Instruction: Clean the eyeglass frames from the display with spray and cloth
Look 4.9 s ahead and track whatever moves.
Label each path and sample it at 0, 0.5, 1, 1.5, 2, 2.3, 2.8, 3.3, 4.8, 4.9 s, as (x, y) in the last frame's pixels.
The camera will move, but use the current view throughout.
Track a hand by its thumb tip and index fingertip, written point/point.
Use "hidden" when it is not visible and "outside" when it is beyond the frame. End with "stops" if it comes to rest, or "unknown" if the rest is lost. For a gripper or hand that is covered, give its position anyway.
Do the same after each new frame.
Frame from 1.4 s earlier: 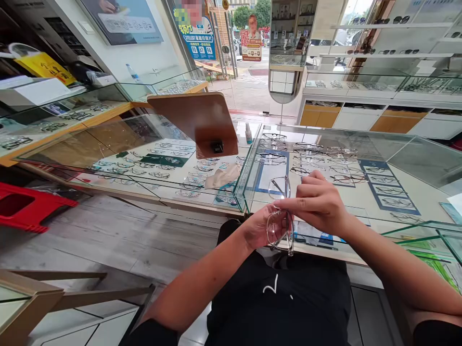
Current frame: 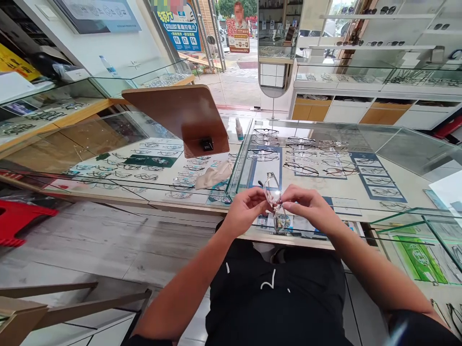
thin metal-rimmed eyeglasses: (275, 202) (299, 196) (278, 220) (291, 235) (311, 235) (351, 245) (389, 244) (301, 190) (309, 191) (311, 194)
small spray bottle: (239, 129) (239, 129) (239, 129) (239, 129) (239, 129) (239, 129) (240, 122) (238, 174) (176, 165) (161, 158)
left hand: (276, 203)/(271, 200) (265, 200)/(260, 204) (272, 216)/(279, 206) (259, 208)/(263, 210) (239, 162)/(240, 164) unknown
right hand: (281, 206)/(278, 207) (303, 198)/(301, 197) (287, 233)/(287, 231) (296, 239)/(297, 241) (322, 242)/(317, 241) (366, 262)/(356, 257) (399, 256)/(388, 250) (299, 191)/(303, 192) (313, 180)/(315, 186) (318, 181)/(319, 186)

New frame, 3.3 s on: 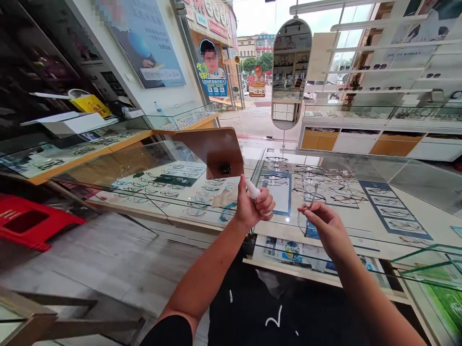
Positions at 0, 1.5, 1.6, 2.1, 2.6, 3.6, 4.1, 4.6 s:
thin metal-rimmed eyeglasses: (306, 211) (314, 213) (316, 216) (317, 218) (318, 221) (296, 217) (293, 219) (290, 216)
small spray bottle: (254, 192) (204, 184) (192, 179) (190, 183) (192, 180) stops
beige cleaning cloth: (226, 196) (226, 196) (226, 196) (226, 196) (229, 196) (267, 202) (272, 210) (276, 212)
left hand: (239, 173)/(255, 201) (205, 177)/(208, 180) (198, 180)/(197, 178) (196, 184)/(188, 180) (243, 201)/(239, 193) (267, 197)/(272, 201) (279, 202)/(285, 212) (290, 212)/(290, 213)
right hand: (305, 212)/(309, 214) (317, 203)/(320, 209) (321, 204)/(323, 209) (323, 206)/(325, 210) (322, 210)/(324, 214) (301, 220)/(304, 225) (297, 221)/(297, 226) (294, 221)/(291, 226)

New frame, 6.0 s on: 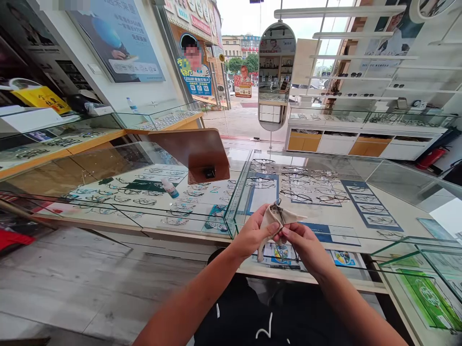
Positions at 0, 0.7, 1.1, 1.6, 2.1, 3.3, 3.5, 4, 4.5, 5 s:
thin metal-rimmed eyeglasses: (279, 223) (276, 230) (274, 229) (273, 228) (275, 227) (291, 227) (290, 227) (286, 224) stops
beige cleaning cloth: (276, 221) (279, 225) (279, 223) (280, 224) (281, 224) (281, 241) (279, 244) (281, 243) (282, 240) (281, 238)
left hand: (281, 222)/(279, 215) (271, 206)/(271, 217) (273, 208)/(272, 218) (270, 206)/(271, 219) (271, 205)/(273, 219) (287, 220)/(292, 224) (285, 218)/(289, 224) (287, 219)/(291, 226) (290, 228)/(291, 218) (287, 222)/(290, 222)
right hand: (281, 229)/(277, 236) (274, 233)/(270, 235) (275, 234)/(270, 235) (274, 234)/(269, 236) (275, 233)/(269, 235) (293, 212)/(292, 218) (293, 212)/(293, 218) (286, 215)/(286, 219) (288, 213)/(288, 219) (287, 216)/(286, 223)

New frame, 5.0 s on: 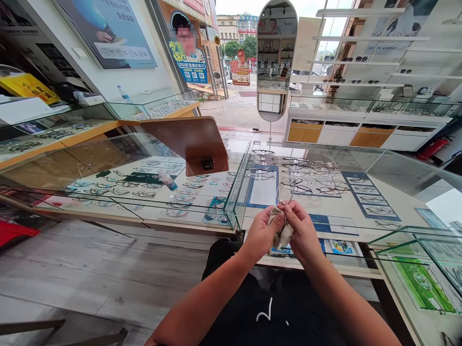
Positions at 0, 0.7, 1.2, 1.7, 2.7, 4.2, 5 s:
left hand: (287, 214)/(290, 213) (285, 213)/(292, 216) (284, 213)/(288, 215) (283, 214)/(288, 215) (281, 219)/(290, 220) (292, 226)/(291, 218) (292, 222)/(292, 220)

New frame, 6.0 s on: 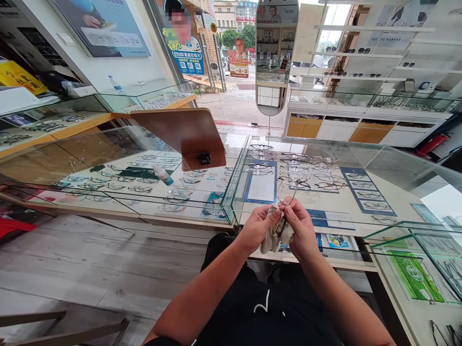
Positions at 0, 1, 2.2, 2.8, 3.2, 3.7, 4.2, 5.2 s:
thin metal-rimmed eyeglasses: (282, 213) (302, 206) (300, 205) (296, 204) (299, 206) (297, 207) (299, 211) (278, 209)
beige cleaning cloth: (276, 231) (269, 210) (285, 222) (256, 203) (290, 208) (230, 203) (211, 188) (274, 192)
left hand: (282, 210)/(288, 216) (255, 194)/(263, 192) (284, 227)/(298, 219) (239, 190)/(252, 187) (288, 234)/(303, 216) (231, 179)/(240, 180) (214, 170)/(216, 165) (272, 201)/(275, 188)
right hand: (286, 208)/(285, 214) (314, 193)/(312, 198) (311, 189)/(308, 195) (308, 190)/(305, 196) (301, 190)/(298, 198) (307, 191)/(304, 198) (302, 198)/(301, 204) (276, 210)/(277, 216)

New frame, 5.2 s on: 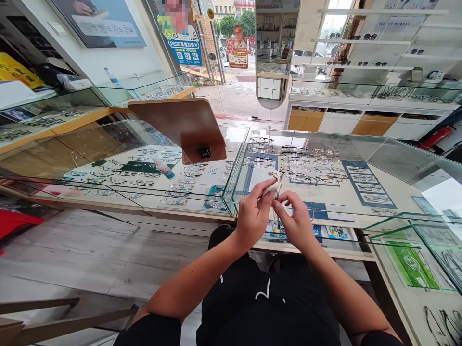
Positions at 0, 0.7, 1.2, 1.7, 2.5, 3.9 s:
thin metal-rimmed eyeglasses: (278, 200) (284, 199) (281, 200) (285, 193) (276, 182) (278, 177)
beige cleaning cloth: (274, 184) (276, 186) (257, 190) (222, 178) (210, 178) (210, 178)
left hand: (272, 192)/(275, 180) (273, 198)/(280, 187) (246, 176)/(252, 169) (225, 163)/(223, 158) (266, 188)/(251, 167) (275, 186)/(250, 170)
right hand: (275, 201)/(277, 207) (284, 194)/(284, 200) (278, 198)/(279, 205) (292, 193)/(293, 203) (307, 182)/(291, 183) (297, 187)/(301, 170)

